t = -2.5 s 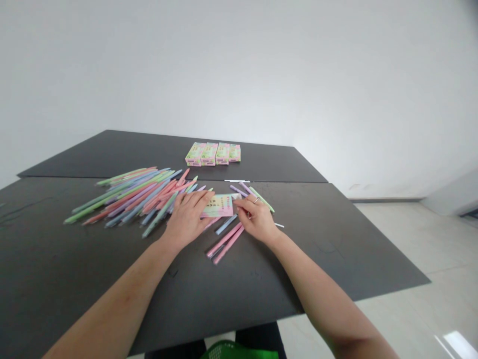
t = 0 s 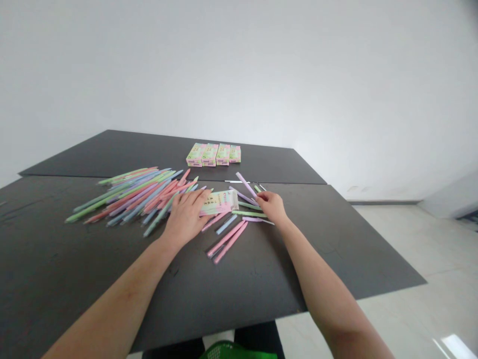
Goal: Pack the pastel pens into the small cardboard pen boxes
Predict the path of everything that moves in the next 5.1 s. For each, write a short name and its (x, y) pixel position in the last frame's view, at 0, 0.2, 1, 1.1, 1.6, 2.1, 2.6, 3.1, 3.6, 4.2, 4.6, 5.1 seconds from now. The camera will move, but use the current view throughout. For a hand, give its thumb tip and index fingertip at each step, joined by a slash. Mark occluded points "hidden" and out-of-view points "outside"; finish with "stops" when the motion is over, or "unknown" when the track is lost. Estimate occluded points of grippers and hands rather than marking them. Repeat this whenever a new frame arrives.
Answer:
pastel purple pen: (249, 187) (256, 181) (262, 192) (258, 195) (255, 195) (253, 197) (254, 198) (254, 196) (255, 194) (248, 201) (241, 199) (238, 199)
right hand: (256, 198)/(255, 198) (255, 194)/(255, 196) (253, 194)/(248, 196) (251, 196)/(248, 194) (248, 197)/(250, 194) (244, 199)/(249, 197) (246, 199)/(249, 197) (247, 197)/(249, 196) (250, 196)/(252, 194) (240, 202)/(242, 199) (254, 193)/(254, 196) (250, 194)/(252, 198)

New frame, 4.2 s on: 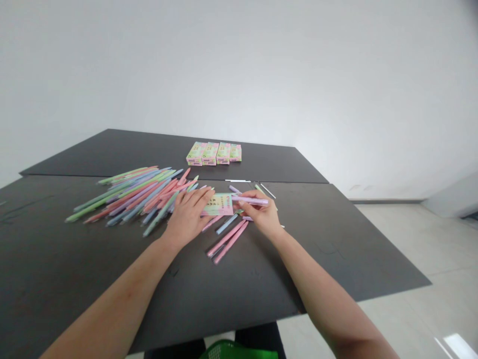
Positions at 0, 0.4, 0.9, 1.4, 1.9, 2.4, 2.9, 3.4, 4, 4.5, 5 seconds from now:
pastel purple pen: (247, 200) (240, 198) (238, 198) (238, 198) (237, 197) (237, 200) (237, 201) (237, 201) (237, 201) (236, 202) hidden
right hand: (239, 202)/(242, 198) (254, 193)/(254, 196) (250, 194)/(251, 198) (248, 198)/(250, 196) (249, 196)/(246, 196) (248, 197)/(247, 199) (248, 197)/(247, 200) (244, 201)/(240, 201) (242, 202)/(240, 200) (238, 205)/(238, 202) (237, 208)/(239, 207)

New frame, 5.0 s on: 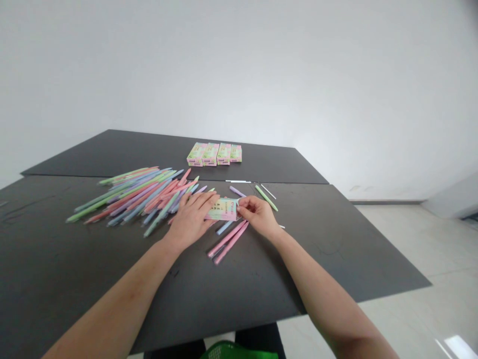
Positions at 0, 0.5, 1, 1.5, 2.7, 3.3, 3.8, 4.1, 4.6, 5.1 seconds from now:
right hand: (238, 208)/(240, 208) (243, 210)/(239, 205) (244, 210)/(239, 201) (239, 212)/(239, 200) (247, 201)/(240, 195) (238, 205)/(234, 209) (239, 205)/(234, 210) (238, 205)/(233, 209) (238, 208)/(231, 204) (239, 210)/(232, 196)

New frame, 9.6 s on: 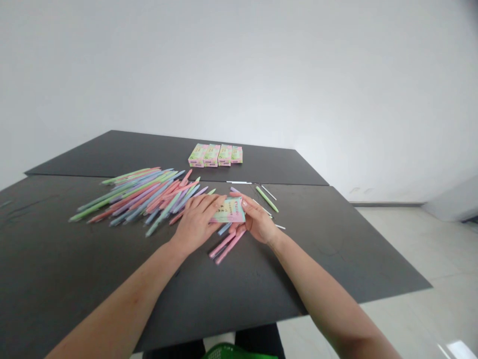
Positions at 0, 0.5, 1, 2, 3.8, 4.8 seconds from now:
pink and green cardboard pen box: (225, 210) (223, 207) (222, 207) (232, 197) hidden (261, 175)
left hand: (222, 219)/(227, 198) (217, 216)/(224, 195) (215, 217)/(223, 194) (218, 211)/(209, 189) (212, 211)/(217, 211) (212, 212)/(217, 214)
right hand: (240, 203)/(231, 194) (241, 205)/(229, 197) (239, 207)/(229, 198) (251, 195)/(250, 196) unknown

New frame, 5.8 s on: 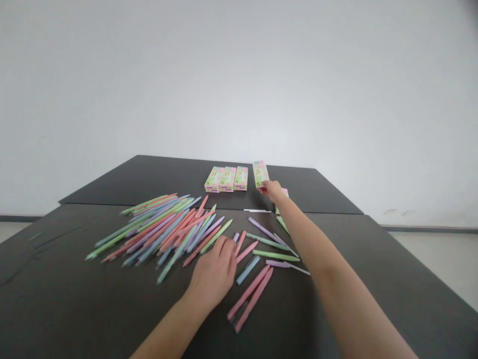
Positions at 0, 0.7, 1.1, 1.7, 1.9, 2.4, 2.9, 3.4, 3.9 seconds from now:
pink and green cardboard pen box: (261, 176) (231, 233) (225, 237) (226, 245) (236, 237) (239, 243) (235, 234) (226, 225) (227, 226)
left hand: (230, 252)/(235, 252) (242, 263)/(226, 228) (242, 263)/(229, 237) (238, 273)/(241, 238) (241, 260)/(240, 233) (240, 251)/(237, 225) (248, 259)/(233, 229) (234, 249)/(220, 221) (232, 248)/(220, 222)
right hand: (259, 182)/(259, 183) (238, 273)/(246, 267) (234, 287)/(238, 268) (232, 296)/(237, 263) (235, 284)/(251, 251) (244, 274)/(241, 265) (237, 287)/(237, 279) (265, 270)/(255, 272) (249, 304)/(249, 305)

